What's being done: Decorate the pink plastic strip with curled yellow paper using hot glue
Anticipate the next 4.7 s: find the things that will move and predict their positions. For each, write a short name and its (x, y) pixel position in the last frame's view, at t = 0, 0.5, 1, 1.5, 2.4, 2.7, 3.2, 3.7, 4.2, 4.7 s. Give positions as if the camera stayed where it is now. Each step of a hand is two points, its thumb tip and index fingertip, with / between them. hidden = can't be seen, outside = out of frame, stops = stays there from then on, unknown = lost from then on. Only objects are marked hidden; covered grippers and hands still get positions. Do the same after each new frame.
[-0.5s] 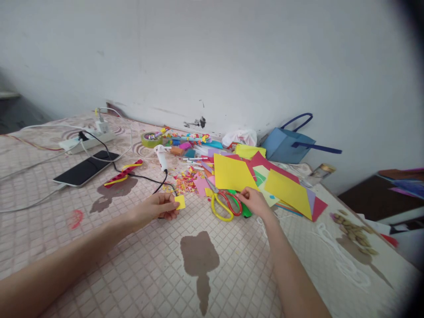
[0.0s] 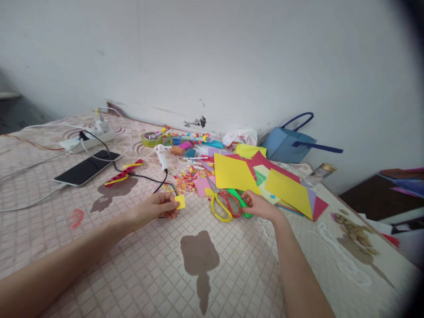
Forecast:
green utility knife: (240, 202) (243, 197) (245, 187) (242, 192) stops
small yellow paper piece: (180, 201) (180, 202) (181, 202) (185, 210) (186, 211) (186, 213) (189, 215) stops
left hand: (181, 204)/(174, 208) (181, 204)/(173, 208) (181, 204)/(174, 208) (187, 213)/(178, 217) (183, 204)/(178, 210) (181, 215)/(186, 214) (181, 216)/(188, 213) (183, 221)/(188, 223) (188, 220)/(190, 219) (189, 222)/(189, 222)
right hand: (244, 209)/(243, 201) (250, 202)/(250, 203) (250, 192)/(251, 191) (222, 193)/(218, 196) (194, 211)/(197, 215) (195, 210)/(193, 221) (195, 214)/(198, 217) (195, 214)/(197, 218) (194, 215)/(195, 219) (191, 216)/(193, 222)

